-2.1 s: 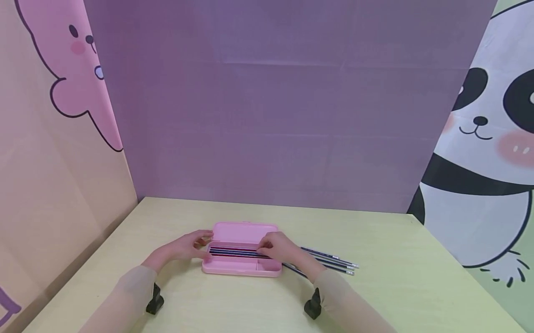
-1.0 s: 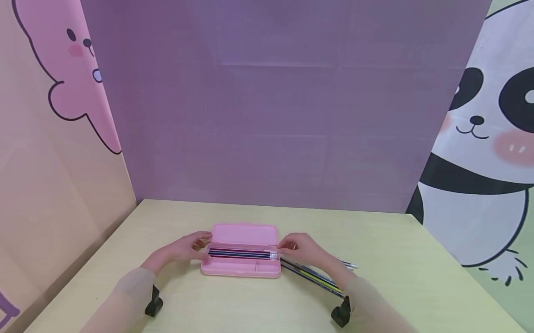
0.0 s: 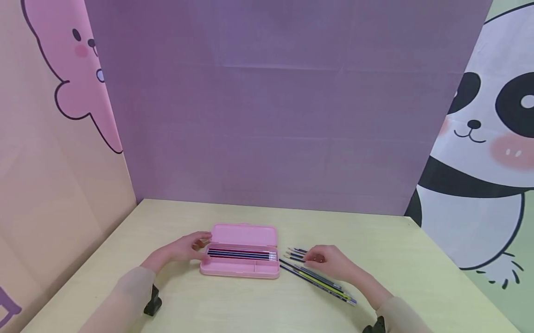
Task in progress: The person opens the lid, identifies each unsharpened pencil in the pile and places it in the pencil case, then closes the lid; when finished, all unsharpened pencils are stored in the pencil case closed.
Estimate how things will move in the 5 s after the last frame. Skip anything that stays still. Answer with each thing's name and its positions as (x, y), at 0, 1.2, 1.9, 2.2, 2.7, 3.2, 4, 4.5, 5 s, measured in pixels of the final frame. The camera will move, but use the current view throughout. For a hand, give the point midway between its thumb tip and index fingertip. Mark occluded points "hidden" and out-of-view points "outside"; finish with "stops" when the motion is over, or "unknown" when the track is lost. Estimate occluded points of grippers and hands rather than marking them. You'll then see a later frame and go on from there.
dark unsharpened pencil: (312, 277) (313, 276) (315, 274) (316, 272) (316, 263) (304, 253) (275, 243) (259, 245) (249, 247)
right hand: (313, 259) (330, 277) (336, 276) (337, 275) (337, 265) (325, 254) (299, 244) (284, 244) (273, 245)

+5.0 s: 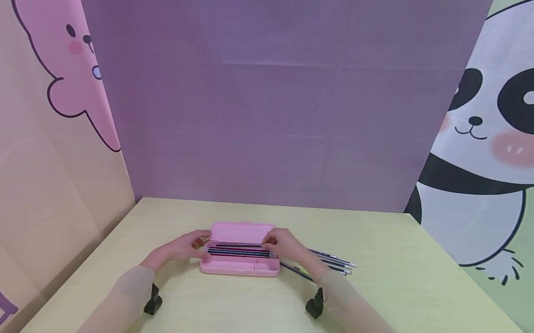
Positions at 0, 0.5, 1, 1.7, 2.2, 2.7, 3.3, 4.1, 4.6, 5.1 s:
dark blue unsharpened pencil: (302, 275) (302, 275) (302, 275) (302, 275) (302, 275) (302, 275) (302, 275) (302, 275) (317, 284) (318, 283)
right hand: (273, 244) (267, 246) (266, 244) (270, 246) (281, 242) (296, 247) (310, 259) (325, 277) (331, 282) (332, 282)

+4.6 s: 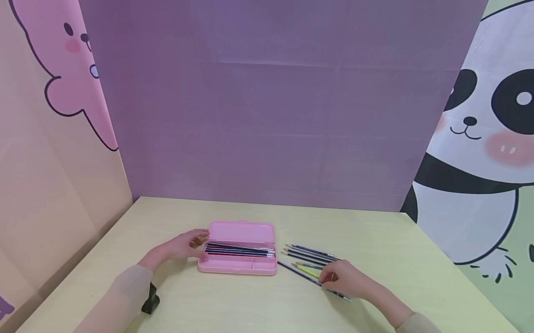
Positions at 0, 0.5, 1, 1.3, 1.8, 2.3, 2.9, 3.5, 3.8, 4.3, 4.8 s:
dark blue unsharpened pencil: (313, 280) (313, 279) (314, 276) (315, 270) (313, 263) (306, 255) (286, 247) (262, 242) (253, 242) (242, 246) (239, 248)
right hand: (328, 281) (329, 280) (333, 277) (334, 271) (332, 264) (325, 256) (307, 247) (284, 243) (276, 242) (267, 246) (262, 248)

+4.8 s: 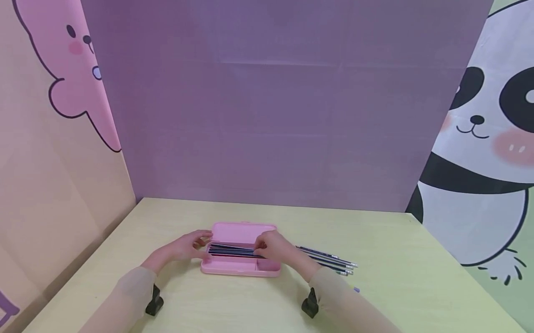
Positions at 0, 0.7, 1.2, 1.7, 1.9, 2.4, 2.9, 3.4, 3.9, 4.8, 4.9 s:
right hand: (265, 249) (266, 246) (272, 236) (276, 226) (279, 225) (282, 223) (283, 219) (287, 219) (285, 232) (279, 248) (278, 247)

